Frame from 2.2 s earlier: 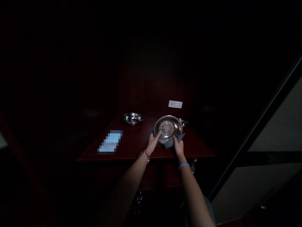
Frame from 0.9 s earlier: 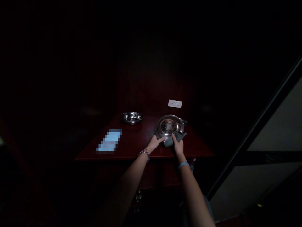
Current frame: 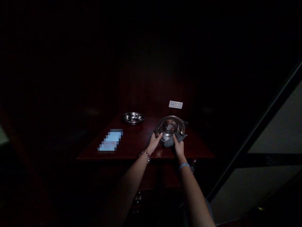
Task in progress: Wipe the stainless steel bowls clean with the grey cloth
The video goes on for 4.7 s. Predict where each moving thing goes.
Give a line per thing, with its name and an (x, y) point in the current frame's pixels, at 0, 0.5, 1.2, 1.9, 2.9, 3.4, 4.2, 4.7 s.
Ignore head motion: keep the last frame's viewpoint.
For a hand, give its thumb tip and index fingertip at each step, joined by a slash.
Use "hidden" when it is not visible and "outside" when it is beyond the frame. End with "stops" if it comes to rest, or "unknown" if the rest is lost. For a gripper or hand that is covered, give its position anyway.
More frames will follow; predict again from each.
left hand: (164, 133)/(162, 132) (169, 139)/(166, 133) (161, 132)/(161, 130) (167, 139)/(166, 134) (165, 137)/(165, 133) (161, 130)/(161, 128) (161, 135)/(161, 132) (158, 130)/(158, 132)

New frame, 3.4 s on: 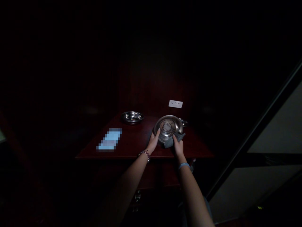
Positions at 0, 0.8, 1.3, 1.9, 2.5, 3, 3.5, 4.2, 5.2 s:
left hand: (160, 130)/(160, 127) (160, 134)/(161, 132) (158, 130)/(158, 131) (164, 137)/(164, 134) (159, 130)/(158, 131) (165, 136)/(162, 132) stops

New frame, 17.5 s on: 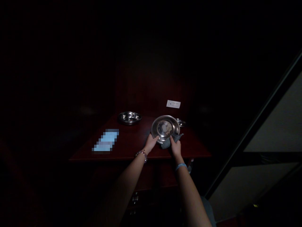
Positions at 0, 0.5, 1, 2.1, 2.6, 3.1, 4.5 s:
left hand: (160, 135)/(158, 131) (161, 134)/(160, 131) (161, 135)/(160, 132) (158, 133)/(159, 131) (160, 132)/(158, 128) (162, 134)/(160, 128) (152, 127)/(156, 126)

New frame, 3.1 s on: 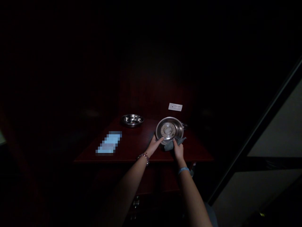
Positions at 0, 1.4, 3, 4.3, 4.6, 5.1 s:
left hand: (164, 138)/(162, 132) (155, 130)/(158, 130) (153, 132)/(156, 133) (158, 132)/(158, 133) (160, 133)/(158, 133) unknown

